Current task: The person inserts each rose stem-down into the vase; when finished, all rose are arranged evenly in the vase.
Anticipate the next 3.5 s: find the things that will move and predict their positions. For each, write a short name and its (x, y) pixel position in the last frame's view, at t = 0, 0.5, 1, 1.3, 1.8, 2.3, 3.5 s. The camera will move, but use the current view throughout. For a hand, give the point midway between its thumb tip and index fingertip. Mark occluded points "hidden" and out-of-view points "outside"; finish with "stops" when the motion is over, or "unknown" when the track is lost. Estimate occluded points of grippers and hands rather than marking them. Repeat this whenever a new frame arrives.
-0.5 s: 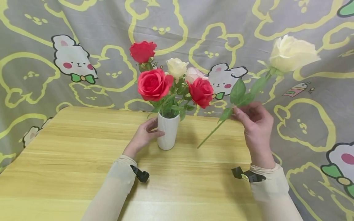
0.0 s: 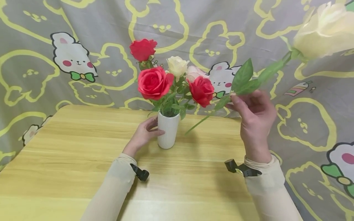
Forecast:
large cream-white rose with leafy stem: (270, 71) (281, 55) (274, 56) (254, 59) (213, 66) (204, 71) (188, 92)
right hand: (238, 93) (242, 79) (233, 79) (217, 83) (192, 92) (189, 94) (189, 111)

